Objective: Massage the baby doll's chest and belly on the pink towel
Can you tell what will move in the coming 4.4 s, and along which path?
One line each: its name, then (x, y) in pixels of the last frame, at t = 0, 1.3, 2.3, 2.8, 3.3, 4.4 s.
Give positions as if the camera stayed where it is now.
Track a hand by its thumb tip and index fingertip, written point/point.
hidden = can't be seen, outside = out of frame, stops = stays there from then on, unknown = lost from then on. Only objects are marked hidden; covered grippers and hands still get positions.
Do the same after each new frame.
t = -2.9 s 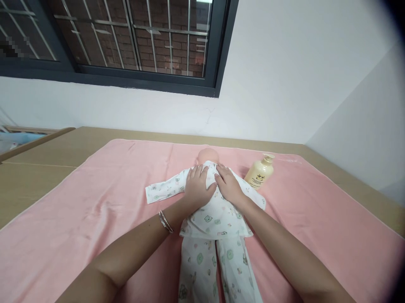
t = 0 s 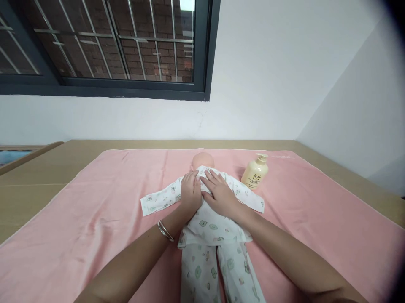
left hand: (197, 178)/(200, 172) (220, 169)/(235, 173) (231, 160)/(241, 165) (197, 154)/(223, 156) (227, 192)/(236, 179) unknown
right hand: (204, 192)/(199, 178) (256, 198)/(240, 179) (257, 163)/(255, 152) (201, 240)/(206, 187) (222, 240)/(213, 189) (220, 242)/(211, 192)

